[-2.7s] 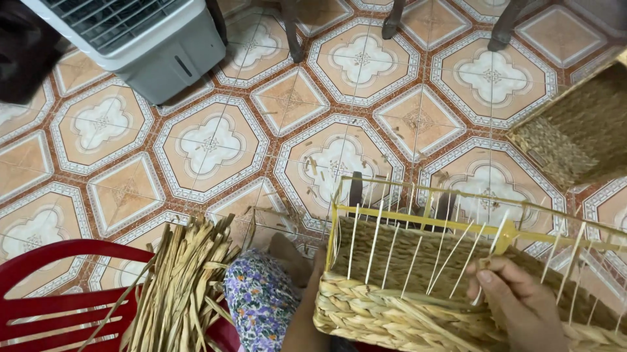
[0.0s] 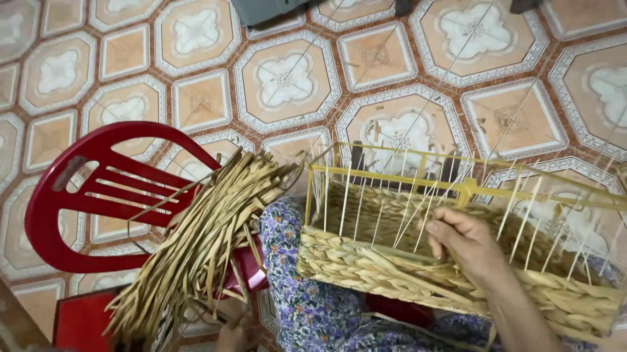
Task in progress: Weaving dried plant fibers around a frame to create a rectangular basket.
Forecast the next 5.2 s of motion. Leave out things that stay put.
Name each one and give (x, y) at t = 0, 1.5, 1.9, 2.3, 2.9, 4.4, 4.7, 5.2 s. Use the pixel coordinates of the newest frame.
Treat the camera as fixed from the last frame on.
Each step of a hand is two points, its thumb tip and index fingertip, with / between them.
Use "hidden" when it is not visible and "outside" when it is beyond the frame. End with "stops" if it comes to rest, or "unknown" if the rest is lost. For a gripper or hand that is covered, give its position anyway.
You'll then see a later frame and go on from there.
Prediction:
partly woven rectangular basket on yellow frame: (456, 244) (447, 240) (444, 228) stops
thin dried fiber strand: (458, 274) (501, 299) (491, 316) (442, 305) (420, 315) (461, 187) (465, 235) (448, 238)
left hand: (243, 320)/(251, 329) (316, 261)/(295, 240) (309, 252)/(294, 229) (368, 226)/(365, 219) (363, 244)/(359, 241) (362, 224)/(368, 229) (376, 226)/(372, 227) (360, 210)/(366, 209)
right hand: (432, 222)/(424, 231) (485, 229)/(471, 224) (475, 237)/(469, 229) (394, 239)/(394, 235) (370, 233)/(374, 222) (412, 202)/(406, 204) (426, 243)/(416, 225) (439, 256)/(443, 236)

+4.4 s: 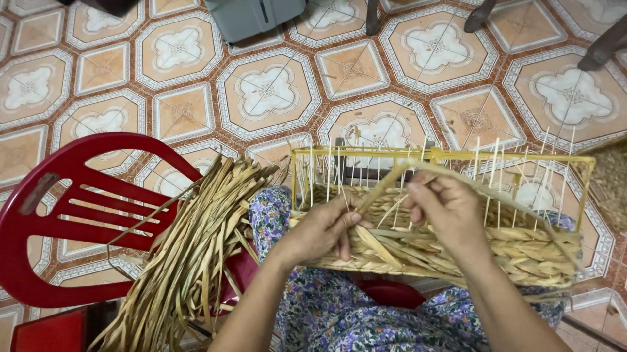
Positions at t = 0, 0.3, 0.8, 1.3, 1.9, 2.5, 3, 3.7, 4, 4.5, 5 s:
thin dried fiber strand: (460, 180) (462, 228) (444, 231) (462, 239) (473, 207) (473, 216) (447, 233) (479, 259) (480, 244) (471, 191) (458, 225)
left hand: (357, 213)/(362, 219) (371, 217)/(367, 218) (356, 199)/(362, 198) (377, 213)/(375, 212) (382, 217)/(382, 224) (391, 219)/(388, 214) (393, 214)/(399, 216) (401, 226)/(406, 221) (401, 223)/(394, 227) (397, 218)/(396, 223) (408, 217)/(410, 222)
right hand: (410, 193)/(403, 195) (424, 234)/(413, 216) (433, 249)/(438, 229) (415, 247)/(414, 235) (407, 217)/(399, 199) (417, 243)/(404, 238) (419, 242)/(418, 221) (444, 253)/(433, 244) (431, 223)/(419, 201) (432, 223)/(417, 202) (458, 240)/(463, 220)

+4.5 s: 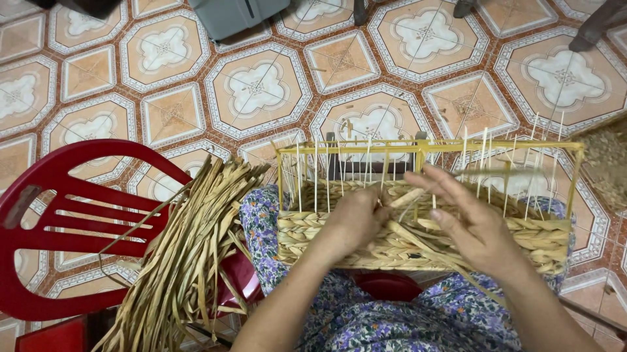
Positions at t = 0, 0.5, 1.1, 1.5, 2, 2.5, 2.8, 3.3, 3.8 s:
thin dried fiber strand: (460, 178) (449, 213) (483, 226) (457, 204) (476, 170) (467, 202) (428, 194) (439, 196) (487, 222)
left hand: (388, 209)/(388, 215) (398, 208)/(402, 213) (403, 210)/(400, 205) (419, 222)/(409, 224) (399, 215)/(395, 220) (412, 211)/(406, 219) (399, 197)/(409, 203) (394, 196)/(402, 206) (392, 197)/(402, 195)
right hand: (423, 212)/(407, 192) (451, 228)/(455, 207) (421, 250)/(432, 229) (444, 206)/(449, 188) (394, 204)/(398, 190) (420, 199)/(423, 186) (437, 221)/(434, 220) (455, 216)/(444, 219) (543, 223)/(556, 226)

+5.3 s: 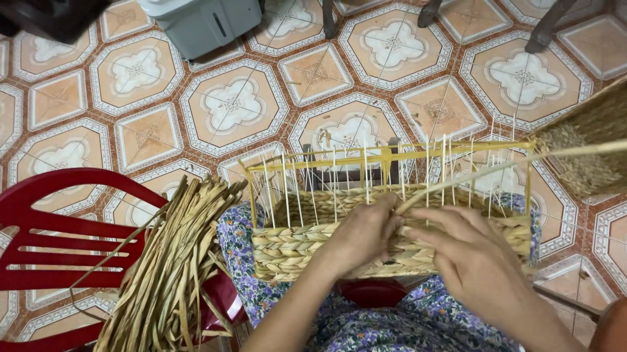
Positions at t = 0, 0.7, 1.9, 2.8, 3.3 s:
thin dried fiber strand: (480, 173) (438, 208) (473, 207) (462, 221) (467, 224)
left hand: (398, 219)/(397, 227) (403, 211)/(405, 208) (410, 216)/(410, 216) (432, 220)/(439, 211) (401, 212)/(402, 200)
right hand: (438, 248)/(409, 232) (437, 223)/(436, 189) (442, 220)/(439, 214) (449, 229)/(451, 202) (468, 247)/(477, 230)

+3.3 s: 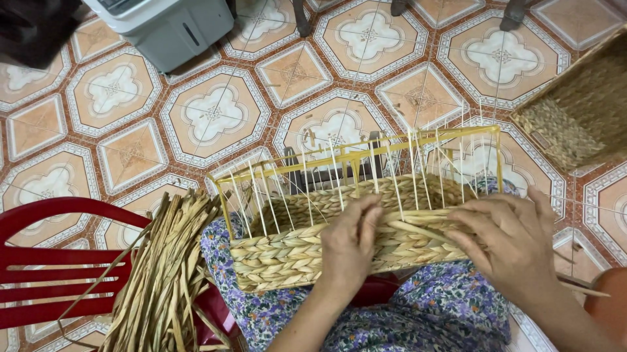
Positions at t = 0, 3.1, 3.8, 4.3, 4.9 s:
partly woven rectangular basket on yellow frame: (364, 210) (378, 210) (372, 210) (362, 213) (360, 214)
long wide dried fiber strand: hidden (135, 256) (451, 280) (521, 263) (521, 221)
left hand: (379, 209)/(378, 197) (135, 283)/(138, 275) (360, 298)/(364, 289) (404, 217)/(402, 208) (410, 235)/(405, 232)
right hand: (449, 237)/(456, 219) (448, 225)/(443, 217) (574, 248)/(559, 255) (522, 249)/(502, 231) (428, 223)/(423, 211)

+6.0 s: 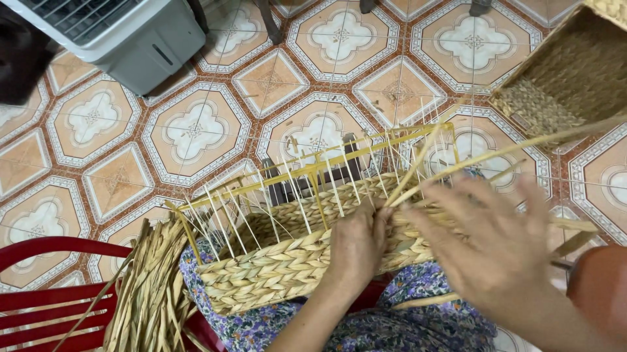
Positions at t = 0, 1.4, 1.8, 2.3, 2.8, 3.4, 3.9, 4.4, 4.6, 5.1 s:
long wide dried fiber strand: (495, 154) (464, 229) (465, 239) (482, 154) (468, 132) (441, 205) (457, 205) (450, 160) (459, 169) (461, 193)
left hand: (386, 206)/(387, 211) (366, 205)/(371, 198) (395, 219)/(394, 190) (395, 207)/(395, 212) (392, 199)/(395, 204) (392, 196)/(398, 198) (396, 195)/(398, 190) (411, 202)/(408, 206) (405, 206)/(408, 202) (413, 205)/(418, 210)
right hand: (428, 228)/(419, 204) (435, 226)/(430, 211) (480, 257)/(457, 229) (423, 209)/(423, 206) (445, 202)/(441, 205) (445, 210)/(453, 203) (438, 231)/(445, 225) (446, 234)/(433, 214) (423, 193)/(422, 193) (440, 214)/(434, 190)

